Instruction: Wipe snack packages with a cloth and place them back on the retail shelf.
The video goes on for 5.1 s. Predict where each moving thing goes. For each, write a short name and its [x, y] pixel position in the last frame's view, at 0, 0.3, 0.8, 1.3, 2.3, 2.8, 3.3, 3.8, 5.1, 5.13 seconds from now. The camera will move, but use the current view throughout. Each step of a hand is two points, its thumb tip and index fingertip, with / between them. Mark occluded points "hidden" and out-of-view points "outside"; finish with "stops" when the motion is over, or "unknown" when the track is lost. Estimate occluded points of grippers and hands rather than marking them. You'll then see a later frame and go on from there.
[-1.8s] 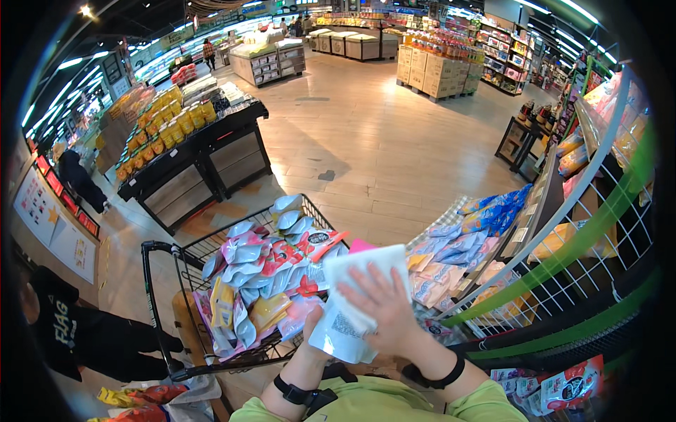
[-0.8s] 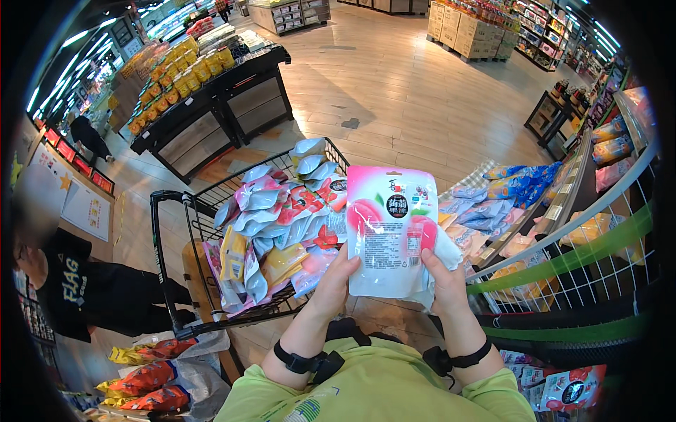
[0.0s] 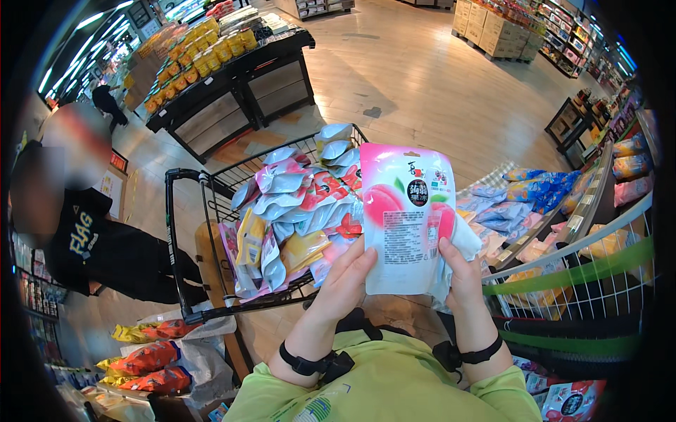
white cloth: [461, 248] [453, 245] [402, 248] [328, 206] [338, 206] [392, 236] [449, 309] [459, 325] [448, 332] [450, 330]
pink peach jelly pouch: [407, 219] [398, 221] [352, 231] [281, 191] [281, 163] stops
pink peach jelly pouch: hidden hidden hidden hidden hidden hidden [477, 290] [464, 294] [433, 320] [432, 318]
left hand: [372, 252]/[386, 227] [368, 256]/[378, 227] [340, 261]/[328, 233] [273, 210]/[257, 191] [271, 174]/[275, 173] [279, 178]/[272, 170] [438, 257]/[440, 251] [432, 309]/[430, 301] [447, 306]/[449, 299] [443, 305]/[445, 304]
right hand: [445, 240]/[441, 216] [435, 241]/[433, 219] [392, 238]/[389, 221] [320, 199]/[325, 182] [346, 190]/[349, 183] [401, 226]/[401, 215] [453, 307]/[458, 303] [465, 313]/[480, 306] [455, 334]/[452, 321] [456, 332]/[452, 321]

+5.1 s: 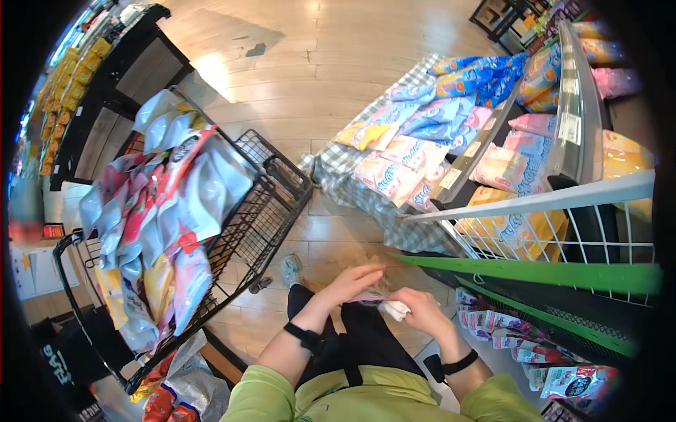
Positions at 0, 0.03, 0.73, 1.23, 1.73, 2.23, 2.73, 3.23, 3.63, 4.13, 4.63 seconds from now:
white cloth: [395, 309] [394, 311] [372, 218] [153, 327] [274, 275] [193, 339] [115, 359] [144, 298] [130, 366] [96, 320] [100, 297]
pink peach jelly pouch: [368, 300] [364, 301] [234, 315] [207, 290] [181, 274] [138, 266] [159, 306] [127, 347] [114, 320] [121, 337] [137, 335]
left hand: [382, 274]/[385, 260] [375, 277]/[380, 269] [182, 332]/[226, 283] [131, 310]/[186, 251] [130, 320]/[161, 288] [173, 364]/[129, 278] [115, 362]/[138, 285] [114, 388]/[120, 311] [113, 379]/[126, 303] [115, 387]/[126, 307] [123, 377]/[132, 304]
right hand: [406, 307]/[396, 294] [404, 310]/[393, 298] [416, 227]/[387, 184] [211, 386]/[143, 355] [271, 234]/[239, 220] [188, 356]/[169, 313] [167, 403]/[113, 378] [164, 371]/[156, 257] [187, 408]/[127, 382] [149, 367]/[87, 325] [134, 339]/[95, 284]

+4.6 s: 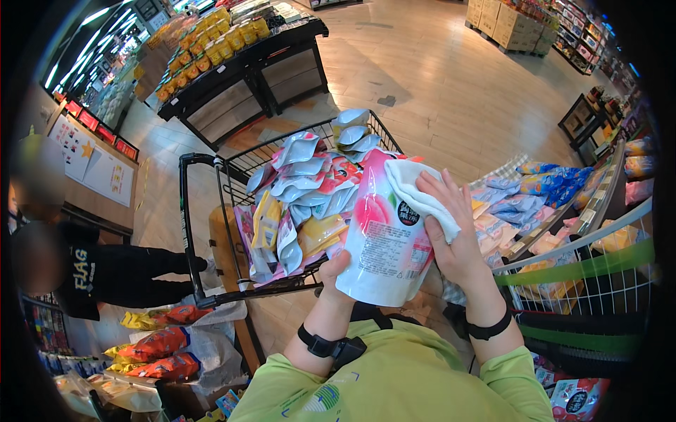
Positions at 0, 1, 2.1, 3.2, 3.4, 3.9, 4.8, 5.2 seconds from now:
white cloth: [420, 193] [354, 231] [335, 206] [379, 128] [360, 116] [333, 136] [401, 205] [434, 253]
pink peach jelly pouch: [388, 230] [339, 205] [298, 194] [347, 121] [336, 114] [322, 142] stops
left hand: [339, 255]/[372, 217] [314, 225]/[343, 212] [269, 226]/[270, 208] [302, 188]/[296, 165] [301, 189]/[295, 166] [301, 190]/[295, 167] [290, 223]/[287, 195] [298, 257]/[295, 227]
right hand: [429, 219]/[422, 186] [371, 276]/[349, 229] [342, 221]/[334, 202] [378, 135]/[381, 133] [357, 124]/[360, 122] [334, 144]/[337, 139] [409, 211]/[412, 202] [441, 265]/[447, 249]

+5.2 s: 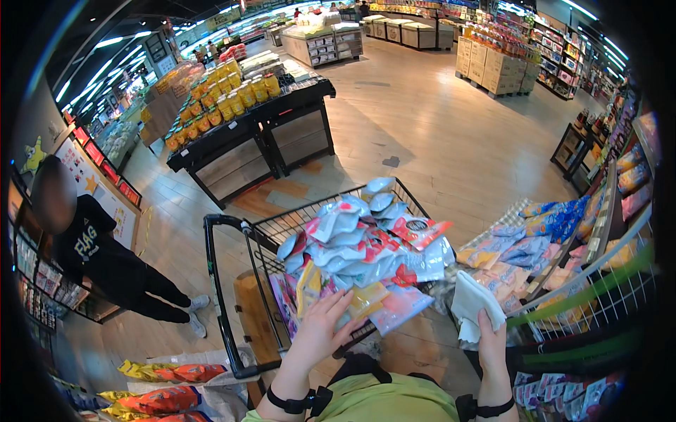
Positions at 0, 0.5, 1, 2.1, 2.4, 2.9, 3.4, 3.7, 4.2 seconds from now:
white cloth: [475, 304] [521, 375] [527, 414] hidden hidden hidden [539, 419] [578, 366] [556, 374]
red strawberry jelly pouch: hidden hidden hidden hidden hidden [579, 406] [547, 415] outside [530, 410]
left hand: [354, 323]/[352, 295] [421, 396]/[422, 372] outside/[454, 406] [590, 394]/[595, 377] unknown
right hand: [483, 312]/[485, 298] [525, 384]/[524, 371] outside/[526, 413] unknown

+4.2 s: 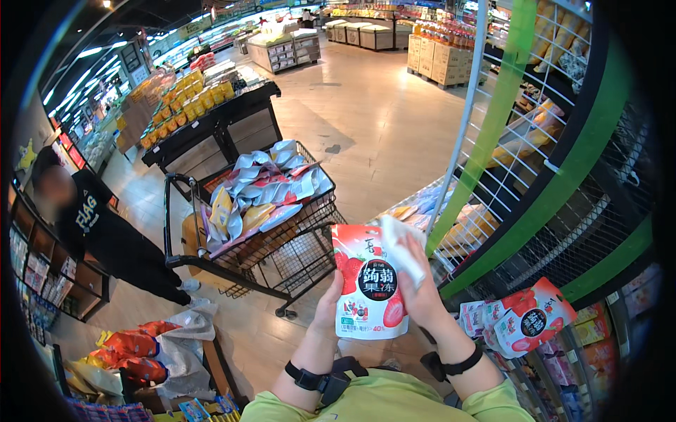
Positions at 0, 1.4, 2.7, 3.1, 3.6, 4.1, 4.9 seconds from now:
white cloth: [401, 248] [363, 296] [349, 283] [374, 290] [365, 265] [299, 223] [289, 192]
red strawberry jelly pouch: [371, 281] [346, 279] [341, 282] [335, 257] [329, 246] [264, 255] [260, 173]
left hand: [335, 270]/[366, 261] [295, 281]/[344, 267] [309, 293]/[342, 277] [319, 268]/[345, 254] [320, 275]/[299, 244] [240, 274]/[262, 258] [255, 190]/[243, 182]
right hand: [397, 281]/[399, 250] [363, 329]/[356, 296] [355, 312]/[343, 280] [381, 264]/[357, 266] [350, 268]/[352, 255] [299, 250]/[303, 226] [281, 189]/[280, 193]

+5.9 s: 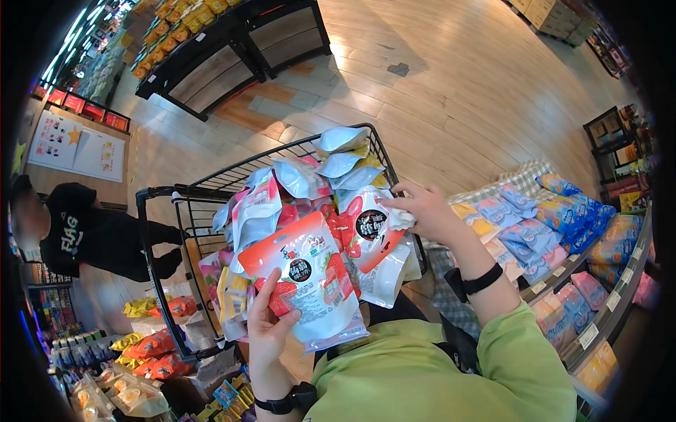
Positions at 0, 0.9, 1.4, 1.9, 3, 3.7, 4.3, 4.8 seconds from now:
white cloth: [399, 214] [418, 200] [439, 218] [394, 297] outside outside outside outside
red strawberry jelly pouch: [304, 282] [306, 290] [337, 261] [356, 254] [355, 263] stops
red strawberry jelly pouch: [371, 226] [373, 205] [383, 195] [383, 195] [383, 195] hidden hidden hidden
left hand: [301, 316]/[276, 272] [300, 321]/[275, 277] [331, 282]/[321, 247] [341, 266]/[338, 234] [372, 417]/[379, 406] outside outside outside
right hand: [403, 229]/[390, 207] [398, 185]/[399, 181] [432, 197]/[440, 186] [377, 290]/[381, 269] outside/[441, 416] outside outside outside

